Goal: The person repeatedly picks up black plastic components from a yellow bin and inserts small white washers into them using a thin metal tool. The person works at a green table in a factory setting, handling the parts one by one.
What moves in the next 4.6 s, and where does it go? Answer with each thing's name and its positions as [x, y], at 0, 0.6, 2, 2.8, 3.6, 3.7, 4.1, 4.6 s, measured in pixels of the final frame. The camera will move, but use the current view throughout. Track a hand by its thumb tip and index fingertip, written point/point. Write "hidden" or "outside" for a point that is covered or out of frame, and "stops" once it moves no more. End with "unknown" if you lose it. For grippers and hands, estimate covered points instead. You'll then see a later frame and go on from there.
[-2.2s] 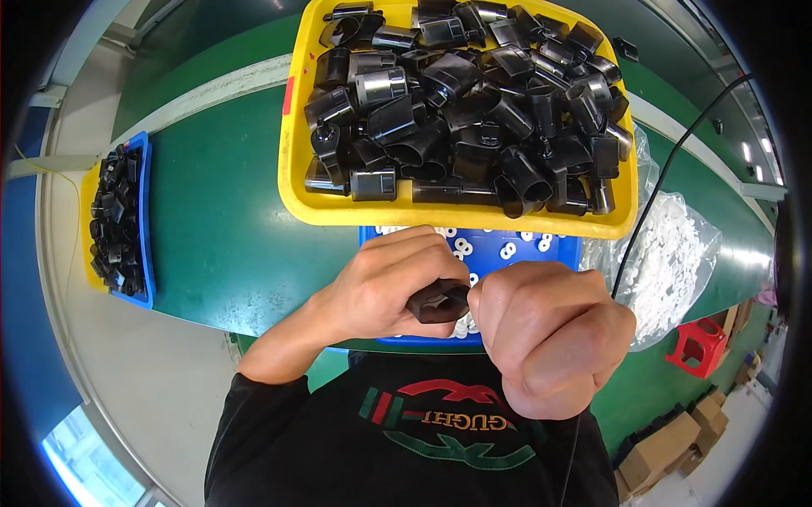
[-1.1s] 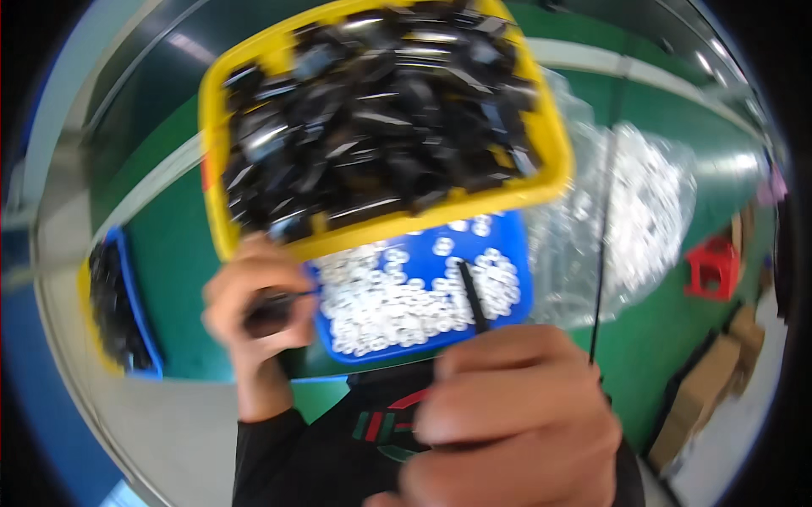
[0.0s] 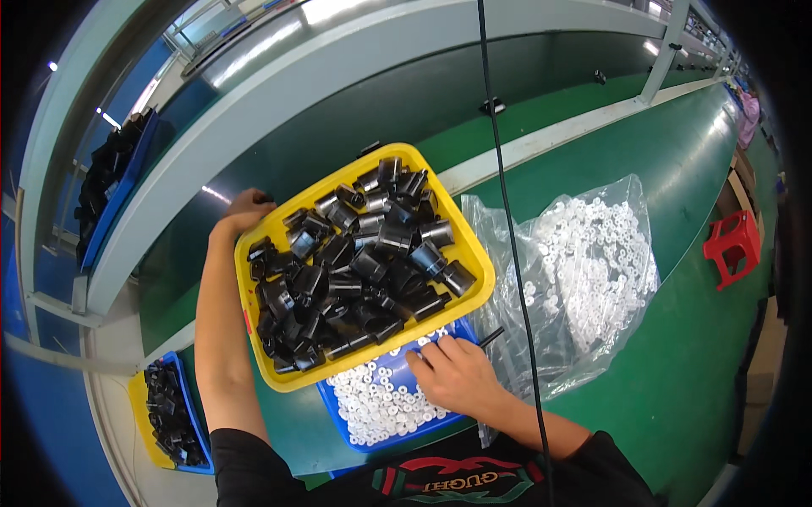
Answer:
thin dark metal rod tool: [488, 338] [483, 340] [487, 336] hidden hidden hidden hidden [394, 373]
black plastic housing: [263, 199] hidden [283, 194] hidden hidden hidden hidden hidden
black plastic housing: [260, 248] [292, 219] [320, 379] [400, 391] stops
small white washer: hidden hidden hidden hidden [376, 400] [376, 402] [382, 409] [402, 410]
left hand: [276, 207]/[264, 199] [302, 226]/[295, 211] [318, 394]/[306, 350] [384, 403]/[373, 379] [394, 406]/[374, 386] [395, 406]/[373, 387] [396, 413]/[374, 392] [395, 407]/[369, 383]
right hand: [427, 372]/[416, 358] [425, 374]/[417, 359] [424, 372]/[414, 360] [400, 400]/[378, 391] [393, 411]/[367, 402] [392, 414]/[369, 405] [397, 421]/[381, 415] [408, 420]/[402, 411]

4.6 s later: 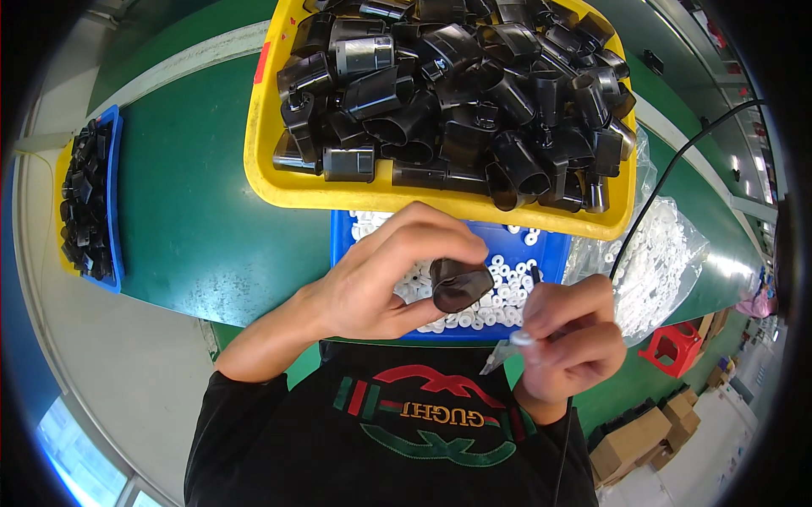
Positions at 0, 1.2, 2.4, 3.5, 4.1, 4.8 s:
thin dark metal rod tool: [535, 276] [530, 339] hidden hidden [469, 317] [470, 321]
black plastic housing: [459, 285] [426, 291] [464, 322] [421, 304] [428, 307] [421, 311]
left hand: [462, 303]/[466, 260] [457, 302]/[449, 263] [442, 360]/[484, 213] [438, 315]/[448, 290] [443, 323]/[449, 293] [436, 323]/[436, 292]
right hand: [512, 350]/[537, 348] [621, 433]/[624, 434] [466, 351]/[489, 309] [478, 326]/[481, 297] [504, 428]/[532, 414] [428, 366]/[458, 369]

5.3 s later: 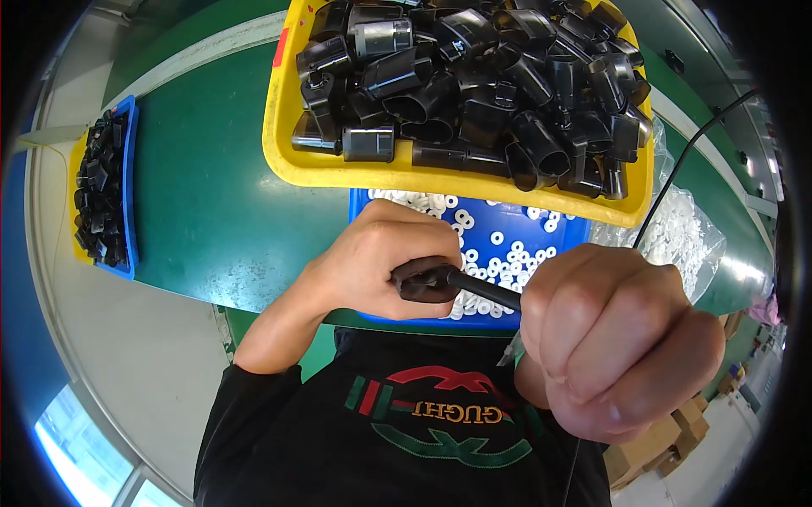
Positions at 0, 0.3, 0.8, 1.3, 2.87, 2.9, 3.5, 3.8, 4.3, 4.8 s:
thin dark metal rod tool: [488, 290] [455, 278] [536, 277] [594, 275] [575, 248] [576, 247] [577, 247] [580, 245] [576, 314] [547, 335]
black plastic housing: [425, 280] [428, 282] [423, 289] [402, 266] hidden hidden hidden hidden hidden hidden
black plastic housing: hidden hidden hidden hidden outside outside [346, 94] [433, 294] [473, 276] [467, 282]
left hand: [442, 301]/[448, 268] [442, 302]/[446, 268] [443, 305]/[434, 278] [418, 290]/[420, 258] [334, 4]/outside [333, 12]/outside [301, 79]/[337, 44] [407, 320]/[465, 277] [439, 295]/[488, 253] [432, 298]/[482, 252]
right hand: [553, 421]/[597, 407] [478, 370]/[526, 371] [447, 365]/[465, 368] [576, 378]/[596, 386] [487, 242]/[496, 239] [485, 244]/[494, 241] [483, 244]/[487, 240] [485, 246]/[491, 244] [527, 282]/[541, 277] [480, 319]/[505, 286]

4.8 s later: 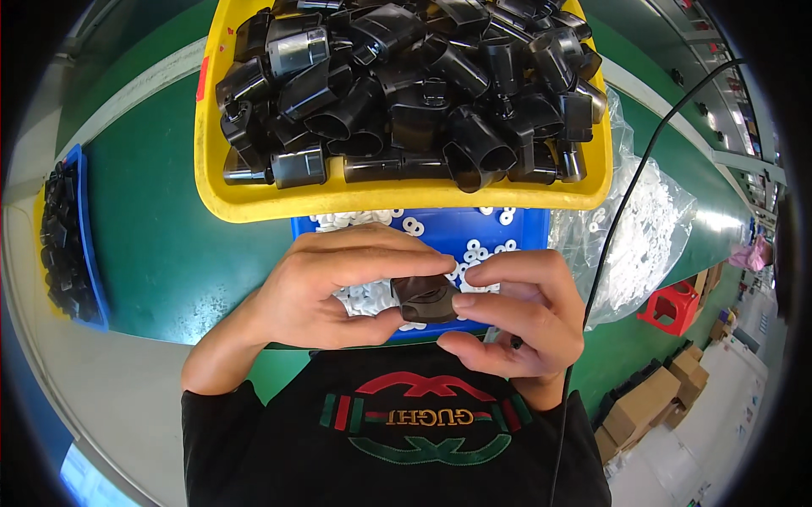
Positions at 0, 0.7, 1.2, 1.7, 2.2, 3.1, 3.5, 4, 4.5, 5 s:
thin dark metal rod tool: [515, 341] [477, 337] [472, 349] [471, 354] [463, 285] [369, 313] [414, 310] [476, 304] [537, 295] hidden
black plastic housing: [424, 297] [406, 299] [401, 308] [396, 308] [385, 302] [400, 299] [395, 302] [382, 310] [332, 302] [259, 286]
left hand: [390, 317]/[435, 264] [281, 331]/[341, 235] [304, 270]/[358, 217] [361, 326]/[406, 254] [386, 310]/[394, 279] [403, 325]/[396, 275] [398, 325]/[390, 279] [385, 340]/[387, 307] [342, 286]/[337, 283] [253, 372]/[289, 242]
right hand: [443, 331]/[462, 298] [419, 318]/[425, 280] [410, 324]/[415, 289] [413, 332]/[410, 295] [477, 400]/[489, 405] [399, 409]/[454, 412] [404, 410]/[446, 400] [406, 377]/[448, 381] [600, 440]/[613, 428] [450, 254]/[441, 238]

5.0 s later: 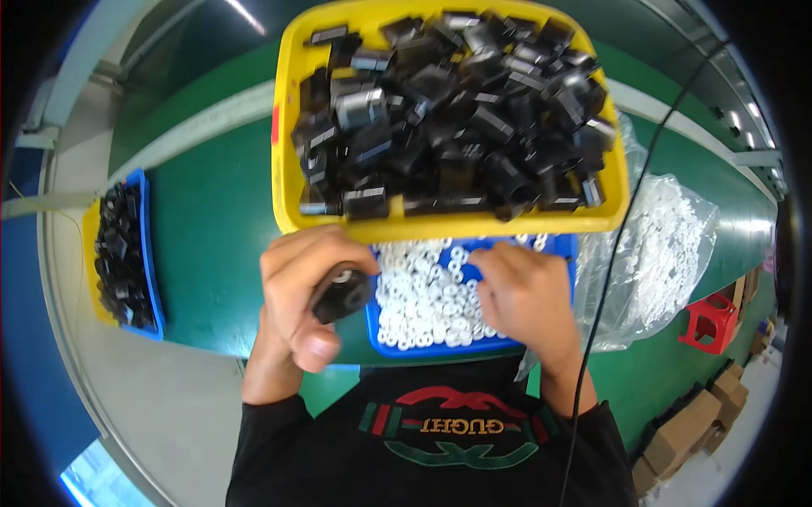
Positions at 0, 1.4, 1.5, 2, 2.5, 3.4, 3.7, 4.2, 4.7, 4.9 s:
thin dark metal rod tool: hidden [538, 262] [541, 263] hidden hidden [524, 324] [541, 330] [513, 348] [526, 345] [523, 337]
black plastic housing: [340, 293] outside stops
black plastic housing: [327, 35] [335, 32] [339, 35] [330, 61] [377, 268] [411, 300] [415, 301] [432, 299] [433, 314] [425, 307]
small white washer: hidden hidden hidden hidden [457, 302] [476, 310] [486, 314] hidden hidden hidden
left hand: [334, 354]/[358, 265] [332, 39]/[331, 20] [324, 53]/[333, 28] [302, 108]/[321, 60] [398, 282]/[365, 239] [407, 342]/[421, 252] [409, 333]/[397, 265] [423, 334]/[407, 282] [424, 348]/[457, 264] [430, 350]/[442, 237]
right hand: [491, 278]/[483, 265] [455, 272]/[460, 242] [461, 270]/[462, 248] [446, 276]/[449, 262] [465, 311]/[468, 291] [466, 313]/[470, 280] [469, 326]/[477, 289] [443, 320]/[444, 277] [458, 336]/[444, 291] [440, 339]/[442, 275]

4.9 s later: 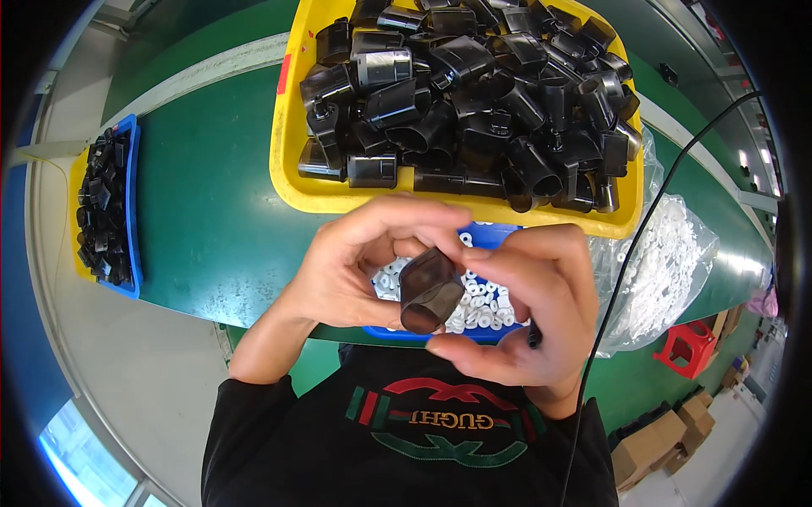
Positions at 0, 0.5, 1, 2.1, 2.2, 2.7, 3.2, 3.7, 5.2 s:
thin dark metal rod tool: [534, 336] [510, 348] [536, 276] hidden hidden [541, 336] [560, 253] hidden hidden
black plastic housing: [430, 290] [433, 303] [404, 297] [428, 291] [423, 290] [395, 279] [307, 213] outside hidden
black plastic housing: [372, 7] [372, 7] [372, 7] [372, 7] [372, 7] [372, 7] [372, 7] [372, 7] [379, 206]
left hand: [429, 338]/[460, 216] [415, 350]/[460, 202] [426, 321]/[448, 286] [455, 313]/[452, 272] [454, 315]/[451, 271] [425, 291]/[431, 257] [287, 271]/[331, 162] outside [348, 222]/[405, 106]
right hand: [441, 327]/[459, 258] [437, 329]/[448, 266] [546, 373]/[577, 375] [453, 364]/[501, 385] [449, 355]/[496, 377] [504, 372]/[531, 366] [472, 257]/[474, 240] [461, 251]/[467, 247] [451, 268]/[442, 253]

